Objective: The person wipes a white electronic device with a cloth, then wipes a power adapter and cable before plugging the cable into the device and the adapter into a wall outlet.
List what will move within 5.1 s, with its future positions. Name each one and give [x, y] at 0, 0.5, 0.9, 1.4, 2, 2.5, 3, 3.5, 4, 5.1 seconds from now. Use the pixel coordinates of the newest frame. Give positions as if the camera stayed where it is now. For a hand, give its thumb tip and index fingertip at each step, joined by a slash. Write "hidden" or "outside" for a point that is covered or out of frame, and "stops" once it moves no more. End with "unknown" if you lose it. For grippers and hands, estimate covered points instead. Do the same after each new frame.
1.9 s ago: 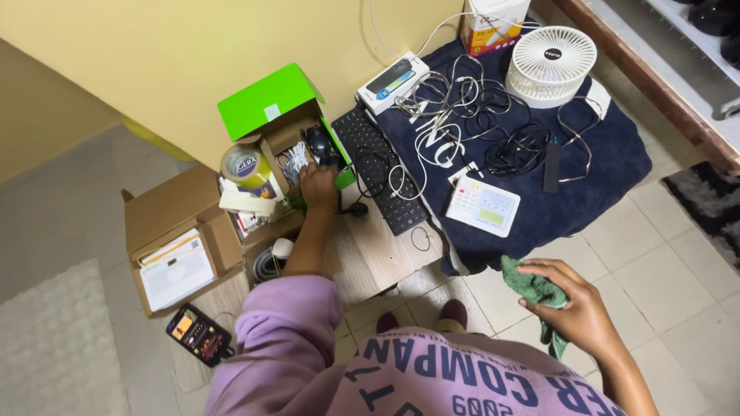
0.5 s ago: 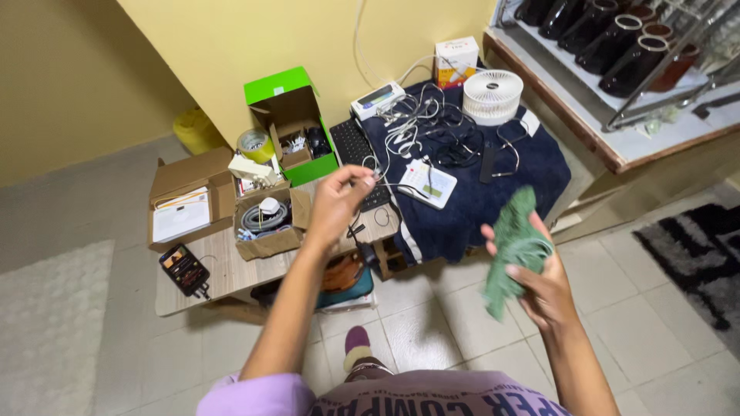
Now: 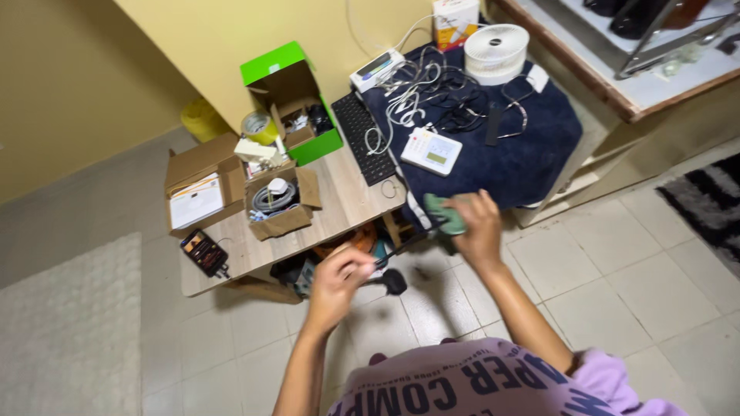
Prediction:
green cleaning cloth: [444, 215] [543, 210] [419, 281] [407, 266] [448, 228] [375, 248] [384, 280] [402, 254] [393, 257] [385, 233]
black power cable with plug: [391, 257] [221, 308] [419, 207] [386, 258] [335, 223] [325, 221] [325, 233] [339, 241] [361, 253] [361, 265]
left hand: [369, 267]/[369, 268] [202, 315]/[206, 312] [369, 263]/[378, 245] [386, 231]/[392, 241] [315, 208]/[320, 222] [323, 215]/[329, 225] [312, 217]/[317, 233] [339, 239]/[338, 236] [381, 265]/[382, 240] [369, 260]/[371, 251]
right hand: [452, 217]/[445, 204] [549, 208]/[550, 198] [398, 260]/[407, 252] [406, 272]/[402, 255] [442, 220]/[449, 206] [363, 258]/[369, 233] [378, 294]/[368, 267] [397, 248]/[391, 235] [382, 252]/[381, 229] [380, 244]/[385, 222]

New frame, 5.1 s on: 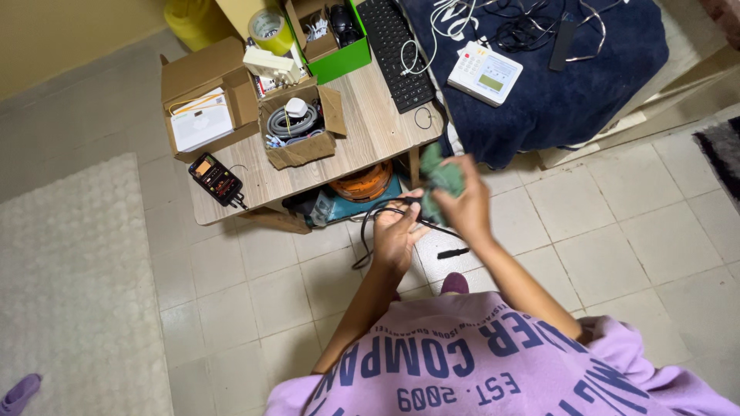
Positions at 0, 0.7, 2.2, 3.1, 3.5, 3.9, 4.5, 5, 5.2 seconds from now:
green cleaning cloth: [439, 180] [420, 193] [424, 211] [442, 203] [452, 203] [458, 209] [475, 214] [470, 205] [474, 206]
black power cable with plug: [399, 211] [379, 197] [371, 213] [390, 221] [396, 223] [401, 229] [413, 232] [414, 217] [414, 213]
left hand: [413, 208]/[414, 198] [375, 190]/[380, 175] [375, 203]/[380, 195] [395, 205]/[397, 204] [412, 211]/[412, 216] [414, 213]/[415, 218] [415, 217]/[416, 221] [425, 211]/[427, 188] [431, 220]/[424, 185]
right hand: [432, 193]/[440, 167] [427, 215]/[416, 196] [418, 228]/[413, 194] [432, 192]/[443, 169] [442, 219]/[441, 186] [440, 223]/[441, 190] [454, 233]/[453, 204] [447, 219]/[455, 189] [452, 220]/[461, 188]

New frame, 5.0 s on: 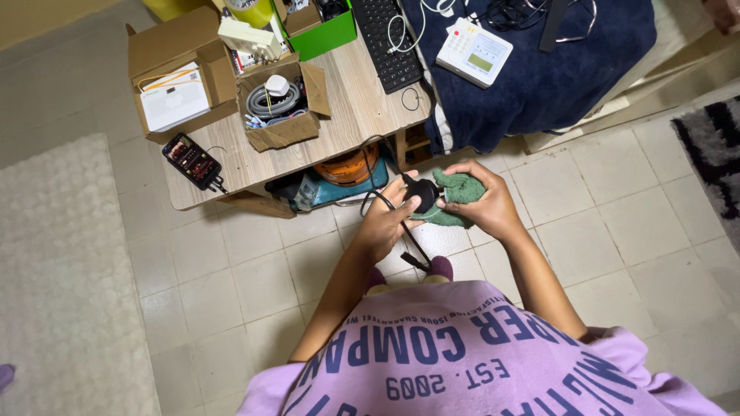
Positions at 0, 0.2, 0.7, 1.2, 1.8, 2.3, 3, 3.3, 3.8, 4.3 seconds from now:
green cleaning cloth: [458, 193] [461, 194] [437, 196] [478, 208] [474, 183] [392, 141] [354, 99] [359, 107] stops
black power cable with plug: [402, 206] [403, 201] [392, 196] [448, 219] [400, 213] [298, 133] [286, 81] [333, 77] [515, 145] [550, 219]
left hand: [414, 200]/[416, 175] [419, 208]/[413, 173] [416, 206]/[429, 173] [445, 204]/[457, 181] [391, 198]/[403, 180] [283, 129]/[315, 117] [271, 60]/[292, 51] [324, 52]/[329, 47] [465, 183]/[467, 177] [384, 196]/[392, 203]
right hand: [436, 208]/[445, 177] [442, 209]/[451, 176] [421, 222]/[435, 184] [470, 208]/[468, 196] [493, 169]/[480, 168] [385, 136]/[395, 120] [353, 106]/[354, 79] [396, 124]/[386, 140] [607, 140]/[588, 158] outside

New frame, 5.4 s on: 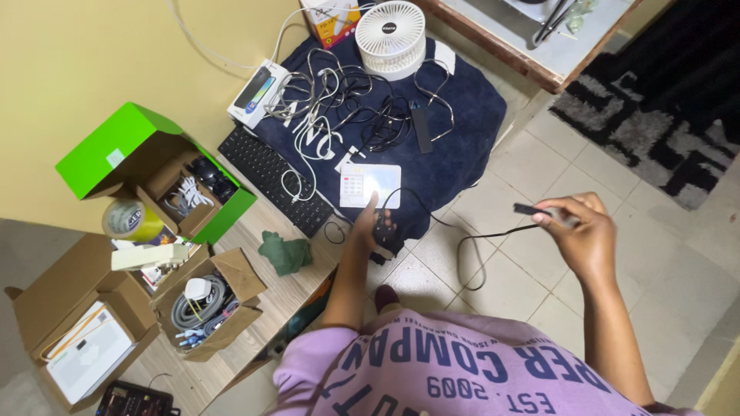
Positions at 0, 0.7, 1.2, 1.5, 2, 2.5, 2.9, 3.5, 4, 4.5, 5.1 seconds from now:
black power cable with plug: [465, 237] [514, 341] [538, 397] [530, 386] [496, 397] [482, 385] [502, 386] [508, 363] [485, 356] [471, 338] [592, 316]
white keypad device with screen: [370, 186] [460, 269] [493, 331] [481, 326] [461, 340] [458, 341] [466, 336] [462, 319] [457, 322] [510, 306] [524, 344]
left hand: [372, 191]/[386, 203] [444, 290]/[450, 271] [481, 353]/[475, 317] [474, 341]/[469, 333] [448, 359]/[448, 341] [449, 364]/[439, 339] [451, 361]/[438, 333] [460, 341]/[450, 328] [452, 341]/[449, 338] [441, 371]/[437, 359] [436, 327]/[447, 283]
right hand: [541, 218]/[549, 204] [560, 292]/[566, 276] [584, 372]/[584, 356] [566, 355]/[567, 343] [541, 355]/[542, 357] [526, 369]/[524, 343] [528, 363]/[540, 354] [534, 347]/[540, 324] [482, 335]/[473, 312] [537, 312]/[528, 298] [574, 343]/[540, 317]

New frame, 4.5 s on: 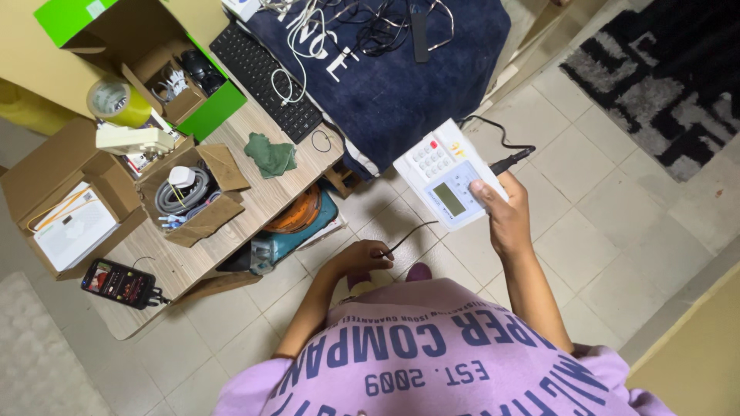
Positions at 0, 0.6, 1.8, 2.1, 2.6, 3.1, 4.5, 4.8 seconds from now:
black power cable with plug: [419, 228] [519, 172] [409, 199] [404, 205] [426, 194] [464, 180] [377, 203] [397, 212]
white keypad device with screen: [450, 174] [449, 192] [390, 139] [350, 126] [356, 137] [392, 213] [346, 149] [380, 185]
left hand: [391, 267]/[391, 259] [361, 154]/[387, 136] [378, 133]/[364, 111] [341, 117]/[321, 108] [355, 133]/[328, 121] [394, 212]/[383, 186] [336, 143]/[310, 137] [374, 174]/[352, 154]
right hand: [475, 183]/[472, 177] [496, 193]/[474, 181] [409, 211]/[402, 222] [412, 225]/[414, 240] [459, 227]/[457, 238] [493, 158]/[505, 150] [400, 231]/[410, 247] [423, 221]/[430, 215]

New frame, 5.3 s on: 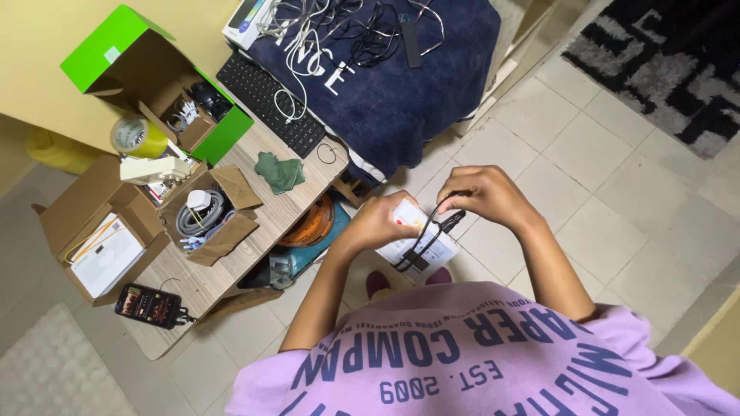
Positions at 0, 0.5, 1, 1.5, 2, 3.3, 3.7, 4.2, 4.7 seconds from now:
black power cable with plug: [425, 235] [414, 229] [368, 194] [400, 217] [428, 240] [425, 208] [480, 200] [566, 206] [632, 277]
white keypad device with screen: [416, 238] [414, 231] [342, 169] [387, 207] [423, 245] [423, 208] [475, 201] [561, 203] [633, 272]
left hand: [419, 235]/[413, 212] [407, 226]/[405, 203] [323, 164]/[314, 162] [384, 194]/[363, 181] [421, 236]/[416, 215] [410, 194]/[401, 184] [420, 207]/[409, 189] [445, 205]/[454, 204] [498, 204]/[504, 206]
right hand: [439, 210]/[440, 204] [439, 207]/[436, 217] [404, 237]/[425, 262] [424, 222]/[433, 209] [438, 205]/[436, 199] [451, 211]/[440, 190] [503, 209]/[496, 191] [583, 228]/[583, 210] [649, 303]/[650, 293]

